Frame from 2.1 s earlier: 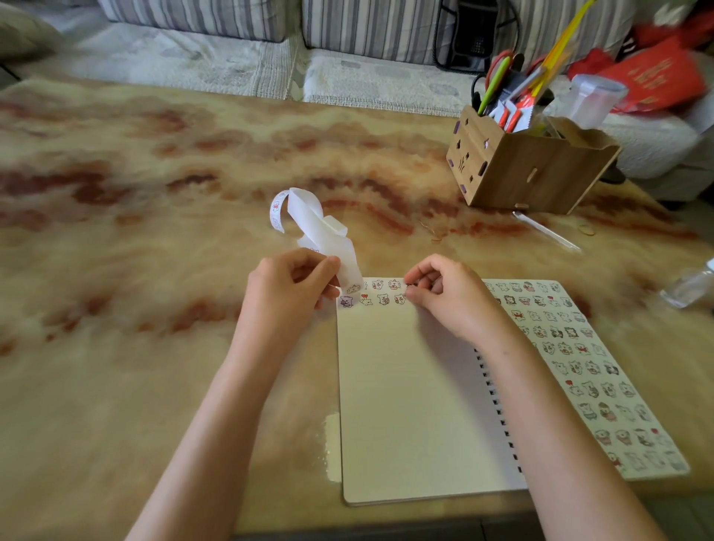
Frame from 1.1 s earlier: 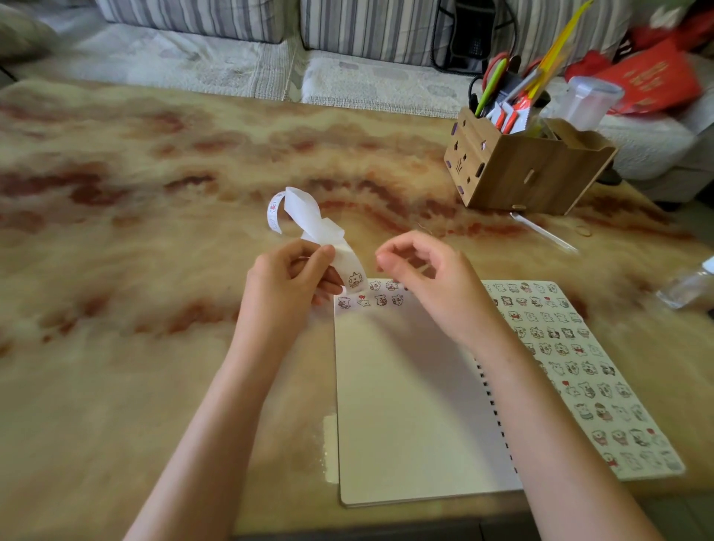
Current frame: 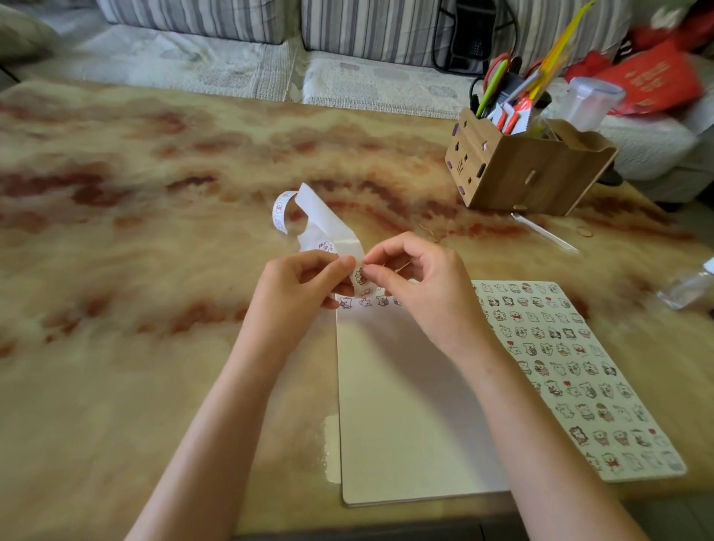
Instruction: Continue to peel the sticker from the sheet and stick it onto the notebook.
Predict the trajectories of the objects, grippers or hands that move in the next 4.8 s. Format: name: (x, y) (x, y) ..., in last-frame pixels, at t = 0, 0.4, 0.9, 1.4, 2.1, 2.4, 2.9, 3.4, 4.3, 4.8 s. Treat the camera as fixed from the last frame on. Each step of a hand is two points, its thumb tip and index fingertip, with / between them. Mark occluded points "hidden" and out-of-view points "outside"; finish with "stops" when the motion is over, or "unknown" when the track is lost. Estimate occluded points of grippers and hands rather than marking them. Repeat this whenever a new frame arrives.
small round cartoon sticker: (360, 276) (360, 276) (358, 278) (357, 277) (412, 267) (422, 291) (418, 298) stops
left hand: (349, 257)/(358, 270) (350, 257)/(359, 269) (345, 258)/(354, 274) (346, 257)/(353, 273) (336, 260)/(344, 278) (338, 266)/(345, 280) stops
right hand: (364, 270)/(363, 264) (363, 270)/(362, 267) (364, 266)/(366, 268) (361, 267)/(368, 268) (413, 260)/(412, 262) (419, 284)/(419, 288) (413, 289)/(416, 291) (410, 292)/(415, 293) (425, 289)/(418, 281) (408, 286)/(419, 281)

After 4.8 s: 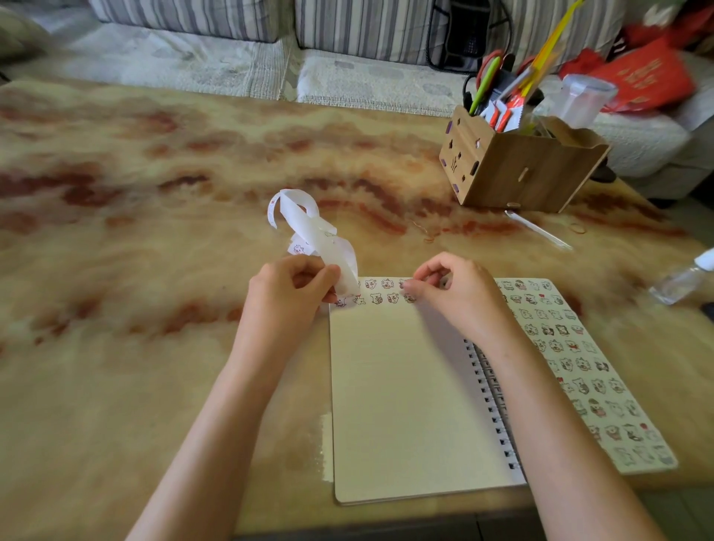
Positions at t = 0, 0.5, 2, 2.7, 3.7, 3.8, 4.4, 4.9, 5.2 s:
small round cartoon sticker: hidden (355, 278) (359, 270) (382, 265) (430, 296) stops
left hand: (332, 264)/(340, 282) (327, 246)/(336, 261) (349, 253)/(356, 273) (336, 254)/(342, 281) (335, 260)/(341, 283) stops
right hand: (401, 285)/(412, 279) (409, 254)/(405, 256) (365, 266)/(364, 263) (387, 263)/(388, 260) (422, 289)/(427, 290) (421, 289)/(426, 290) (420, 290)/(426, 288) (427, 288)/(434, 276) (424, 282)/(435, 276)

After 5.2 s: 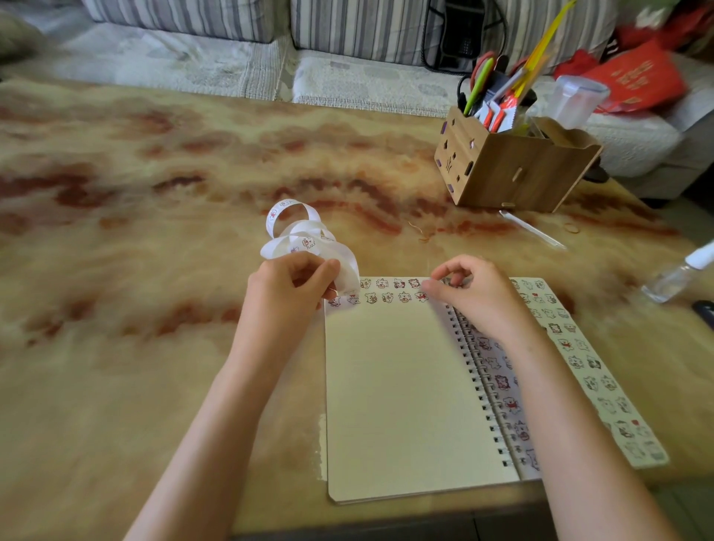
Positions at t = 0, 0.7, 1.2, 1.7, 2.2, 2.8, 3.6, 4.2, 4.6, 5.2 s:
white sticker backing strip: (308, 238) (309, 231) (305, 229) (307, 235) (311, 236) (311, 241) (309, 244) (287, 234) (293, 236) (293, 236)
small round cartoon sticker: hidden (350, 277) (346, 273) (351, 270) (354, 277) (407, 262) (428, 274) (337, 314) stops
left hand: (330, 260)/(336, 286) (324, 242)/(335, 267) (325, 232)/(337, 263) (344, 254)/(349, 271) (347, 257)/(352, 273) (335, 263)/(342, 281) (305, 260)/(318, 274) (285, 250)/(296, 258) (292, 252)/(304, 262) (293, 252)/(304, 265)
right hand: (419, 281)/(430, 276) (400, 250)/(392, 248) (351, 265)/(360, 251) (358, 266)/(354, 263) (356, 269)/(356, 270) (408, 257)/(410, 256) (430, 271)/(430, 271) (337, 308)/(339, 310) stops

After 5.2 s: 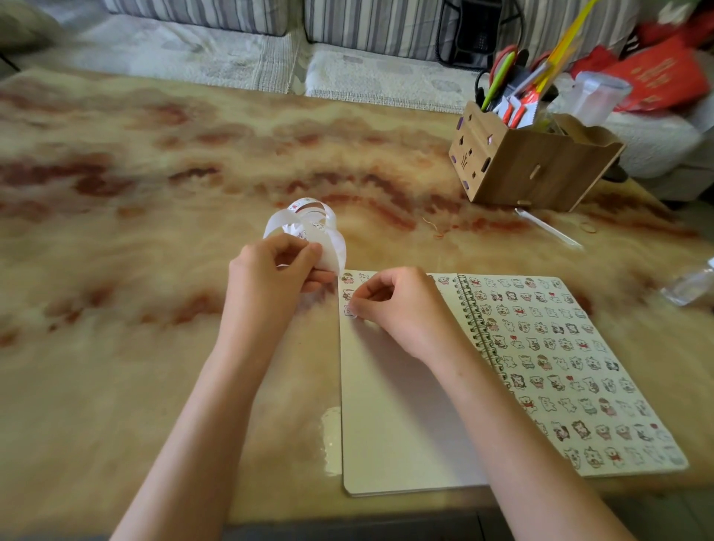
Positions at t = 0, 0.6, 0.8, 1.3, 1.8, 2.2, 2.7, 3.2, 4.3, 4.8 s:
small round cartoon sticker: hidden hidden hidden (337, 271) (341, 268) (346, 266) (347, 269) (351, 266) (370, 310) (369, 309)
left hand: (310, 245)/(321, 258) (311, 246)/(320, 258) (312, 248)/(322, 259) (317, 234)/(328, 249) (321, 227)/(334, 251) (338, 249)/(346, 260) (343, 251)/(351, 266) (327, 248)/(338, 264) stops
right hand: (350, 306)/(352, 307) (348, 300)/(365, 282) (354, 292)/(365, 284) (358, 267)/(358, 269) (344, 266)/(345, 260) (352, 261)/(351, 257) (352, 263)/(355, 261) (355, 262)/(358, 264) (368, 306)/(369, 305) (367, 305)/(371, 303)

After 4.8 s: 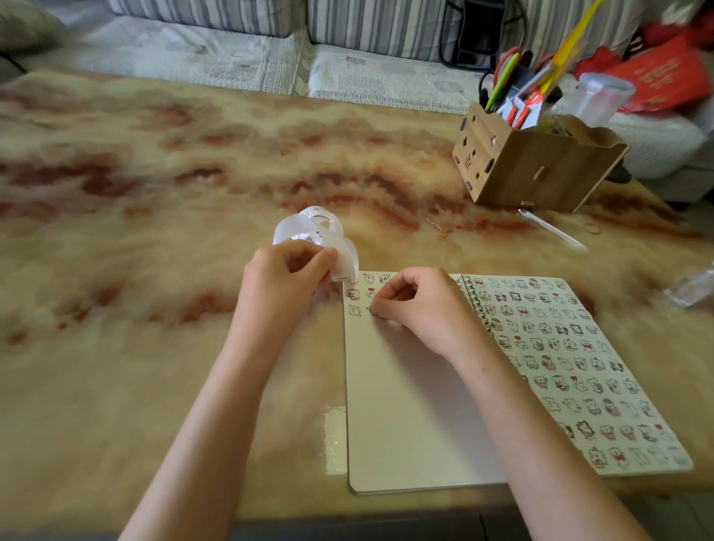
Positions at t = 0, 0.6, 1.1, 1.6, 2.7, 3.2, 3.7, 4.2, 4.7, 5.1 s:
small round cartoon sticker: hidden hidden hidden hidden (362, 268) (358, 272) (403, 298) (395, 309) stops
left hand: (329, 251)/(341, 264) (330, 251)/(342, 264) (333, 249)/(344, 262) (332, 239)/(343, 253) (349, 251)/(359, 264) (343, 251)/(354, 266) (335, 254)/(344, 274) stops
right hand: (371, 305)/(376, 303) (362, 294)/(386, 285) (367, 298)/(386, 286) (353, 272)/(363, 261) (365, 263)/(364, 260) (361, 265)/(366, 262) (399, 294)/(402, 295) (391, 302)/(394, 306) (390, 303)/(393, 304) (385, 306)/(393, 304)

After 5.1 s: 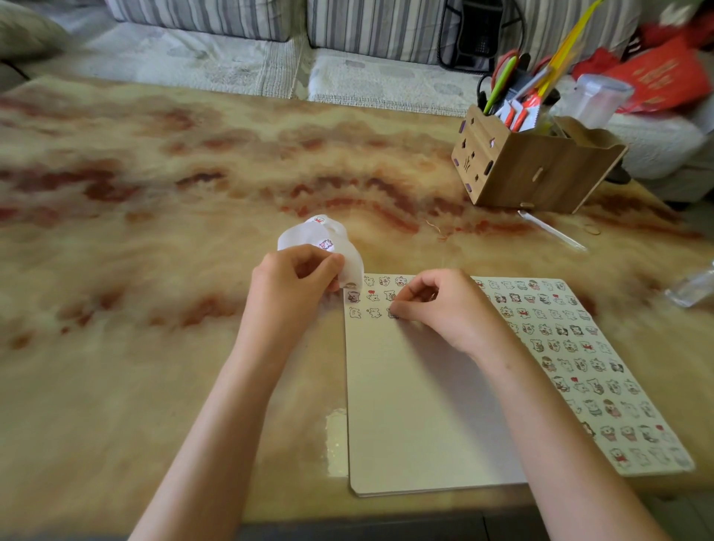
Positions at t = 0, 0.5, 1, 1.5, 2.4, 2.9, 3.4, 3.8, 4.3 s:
white sticker backing strip: (322, 238) (323, 238) (324, 236) (332, 233) (336, 237) (339, 239) (345, 241) stops
small round cartoon sticker: hidden hidden hidden (358, 277) (363, 270) (363, 274) (405, 294) (413, 311) (412, 312)
left hand: (333, 257)/(344, 274) (334, 258)/(345, 275) (336, 254)/(346, 273) (337, 241)/(348, 257) (357, 255)/(365, 270) (354, 256)/(360, 276) (342, 255)/(353, 274) stops
right hand: (385, 308)/(393, 307) (382, 296)/(402, 290) (383, 308)/(401, 293) (367, 275)/(374, 262) (371, 268)/(368, 263) (367, 269)/(372, 267) (405, 294)/(404, 291) (410, 311)/(411, 307) (411, 311)/(411, 307)

